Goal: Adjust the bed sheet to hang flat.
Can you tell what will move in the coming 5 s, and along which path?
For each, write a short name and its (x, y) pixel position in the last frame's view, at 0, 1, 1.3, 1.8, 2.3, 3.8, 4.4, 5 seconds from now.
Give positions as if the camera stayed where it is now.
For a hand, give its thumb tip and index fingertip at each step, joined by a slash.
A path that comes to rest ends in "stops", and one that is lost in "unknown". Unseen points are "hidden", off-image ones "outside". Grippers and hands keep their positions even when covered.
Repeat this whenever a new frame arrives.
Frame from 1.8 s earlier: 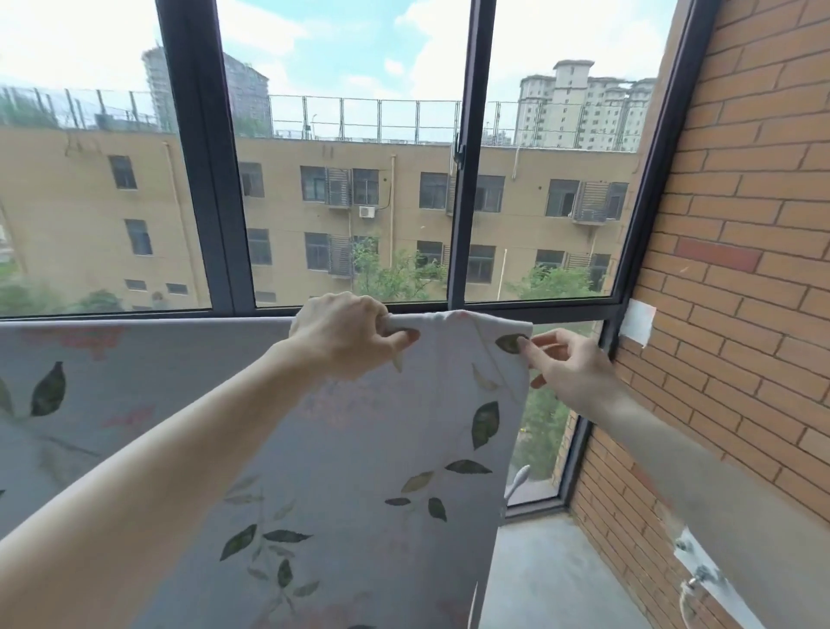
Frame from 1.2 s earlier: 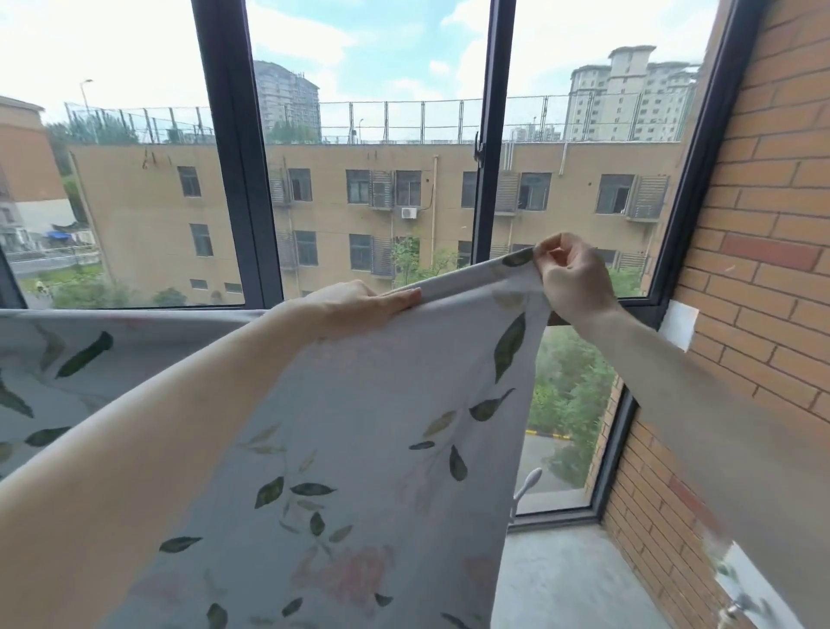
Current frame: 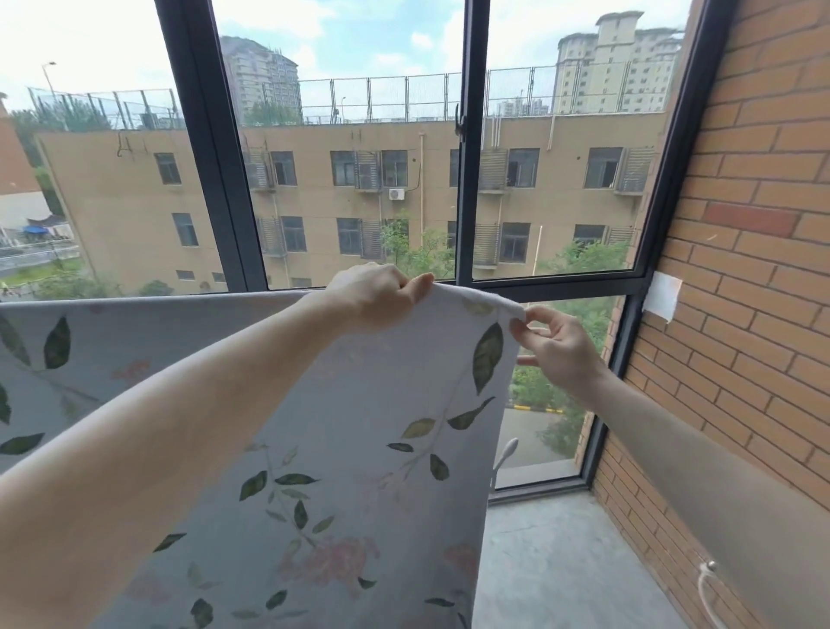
floral bed sheet: (298, 473) (250, 514) (214, 502) (196, 501) (200, 485) (8, 458) stops
left hand: (431, 273)/(398, 309) (406, 281)/(365, 305) (302, 284)/(282, 310) (199, 286)/(159, 332) (74, 344)/(71, 305) outside outside outside
right hand: (509, 324)/(506, 331) (499, 335)/(511, 322) (467, 331)/(481, 286) (433, 309)/(433, 299) (208, 347)/(215, 295) outside outside outside

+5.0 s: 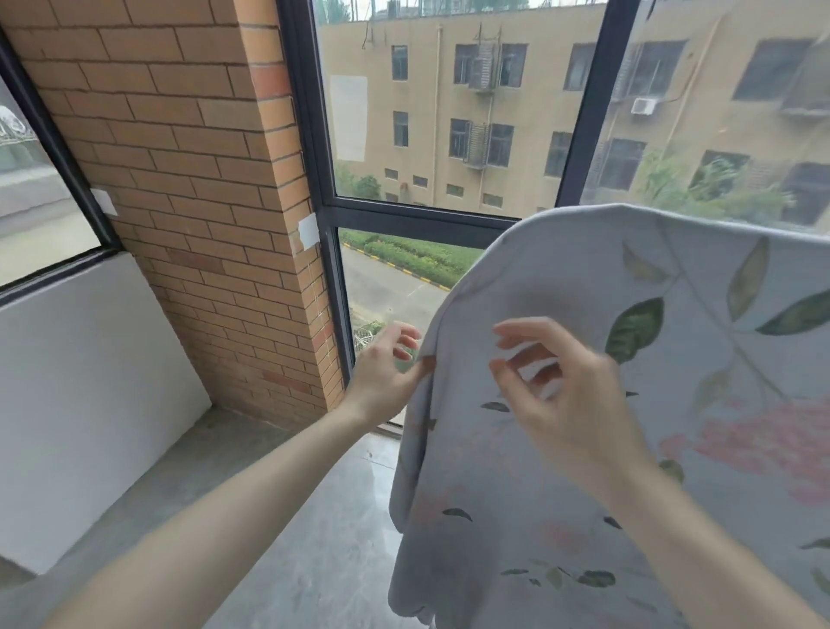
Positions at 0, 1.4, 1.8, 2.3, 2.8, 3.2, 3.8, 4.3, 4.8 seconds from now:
floral bed sheet: (661, 421) (756, 532) (765, 532) (757, 535) (760, 534) (747, 530) (759, 517) (735, 522) (720, 532)
left hand: (436, 357)/(420, 346) (506, 236)/(519, 240) (509, 271)/(524, 276) (510, 244)/(509, 253) (510, 260)/(515, 280) (495, 251)/(500, 261) (583, 262)/(568, 262) (445, 299)/(459, 305) (444, 296)/(444, 302)
right hand: (494, 370)/(493, 344) (557, 180)/(555, 223) (573, 183)/(560, 210) (571, 181)/(564, 204) (558, 185)/(558, 209) (559, 185)/(559, 203) (575, 184)/(578, 223) (524, 201)/(522, 215) (470, 259)/(486, 276)

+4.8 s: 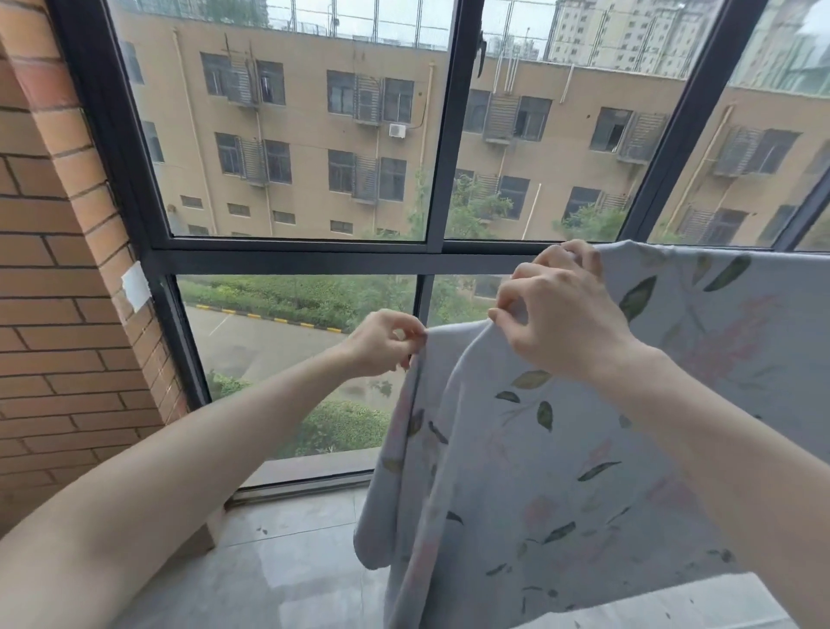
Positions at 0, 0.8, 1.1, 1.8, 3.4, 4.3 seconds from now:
floral bed sheet: (610, 447) (614, 442) (605, 438) (598, 446) (642, 423) (564, 409)
left hand: (418, 339)/(426, 346) (492, 365)/(490, 366) (405, 423)/(428, 421) (444, 435)/(448, 442) (455, 392)/(463, 380) (347, 475)/(374, 484)
right hand: (491, 302)/(503, 315) (491, 282)/(502, 294) (492, 286)/(497, 297) (484, 290)/(491, 300) (493, 350)/(487, 347) (398, 487)/(415, 501)

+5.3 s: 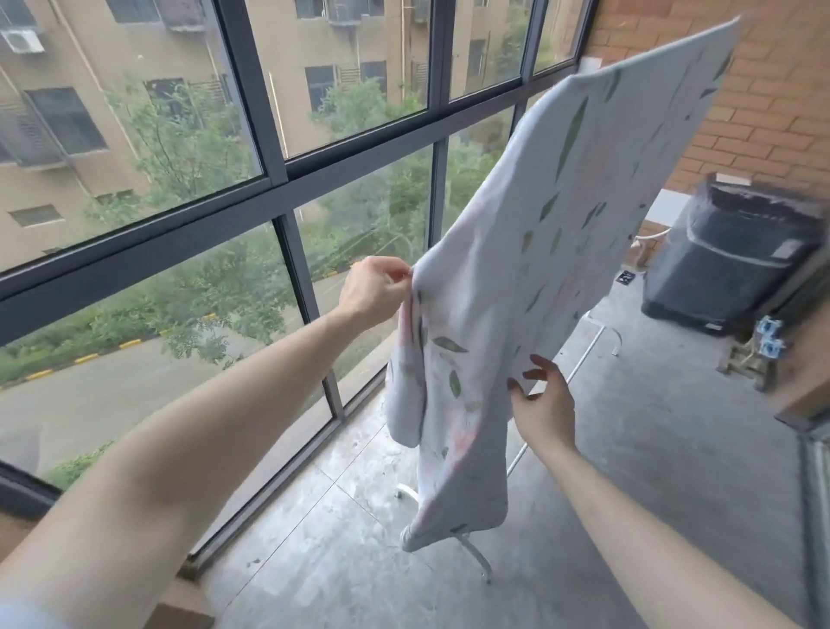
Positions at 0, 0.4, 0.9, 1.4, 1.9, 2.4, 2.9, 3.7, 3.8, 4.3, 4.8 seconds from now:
floral bed sheet: (551, 253) (575, 237) (593, 235) (618, 231) (611, 233) (619, 247) (595, 263) (611, 261) (617, 259) (635, 240) (666, 242)
left hand: (409, 277)/(418, 280) (449, 171)/(458, 170) unknown
right hand: (512, 378)/(529, 358) (513, 361)/(523, 342) (562, 280)/(573, 259) (566, 91)/(554, 86) (547, 77)/(545, 112) (513, 121)/(534, 146) (505, 120)/(529, 145) (510, 113)/(521, 147) (524, 106)/(520, 135) (561, 77)/(547, 107) (582, 86)/(550, 94)

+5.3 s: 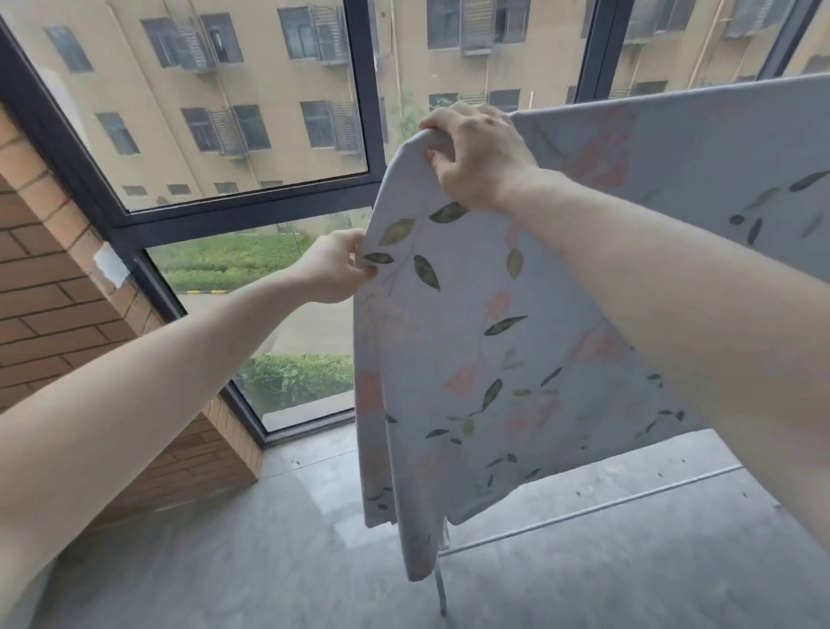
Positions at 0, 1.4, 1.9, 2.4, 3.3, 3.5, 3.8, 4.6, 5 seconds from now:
floral bed sheet: (551, 305) (639, 303) (677, 289) (706, 270) outside outside outside outside outside
left hand: (375, 267)/(385, 252) (510, 188)/(489, 112) (580, 174)/(575, 119) (665, 151)/(659, 109) outside outside outside outside outside
right hand: (436, 143)/(426, 122) (643, 233)/(644, 185) (688, 157)/(698, 94) (758, 129)/(767, 76) outside outside outside outside outside

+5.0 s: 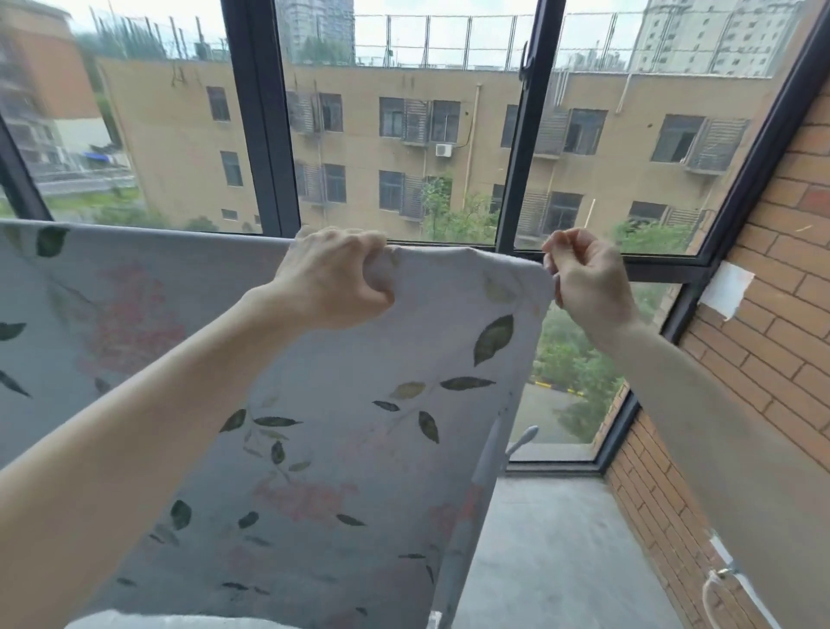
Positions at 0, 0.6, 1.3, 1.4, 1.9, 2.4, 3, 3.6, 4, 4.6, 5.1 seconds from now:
floral bed sheet: (272, 428) (218, 444) (311, 417) (334, 425) (390, 433) (411, 419) (421, 426) (410, 430) (418, 430) (388, 440) (286, 459)
left hand: (385, 284)/(369, 273) (470, 439)/(455, 386) (487, 414)/(486, 426) (503, 411)/(502, 424) (582, 371)/(578, 388) (563, 357)/(550, 370) (476, 255)/(460, 254) (483, 249)/(472, 261) (471, 247)/(458, 268) (400, 281)/(384, 238) (188, 344)/(183, 272)
right hand: (559, 233)/(549, 254) (550, 327)/(549, 319) (520, 305)/(509, 260) (521, 307)/(512, 262) (525, 315)/(518, 261) (545, 257)/(537, 260) (546, 256)/(531, 265) (514, 240)/(510, 245) (533, 241)/(512, 235) (527, 276)/(513, 253) (350, 304)/(346, 245)

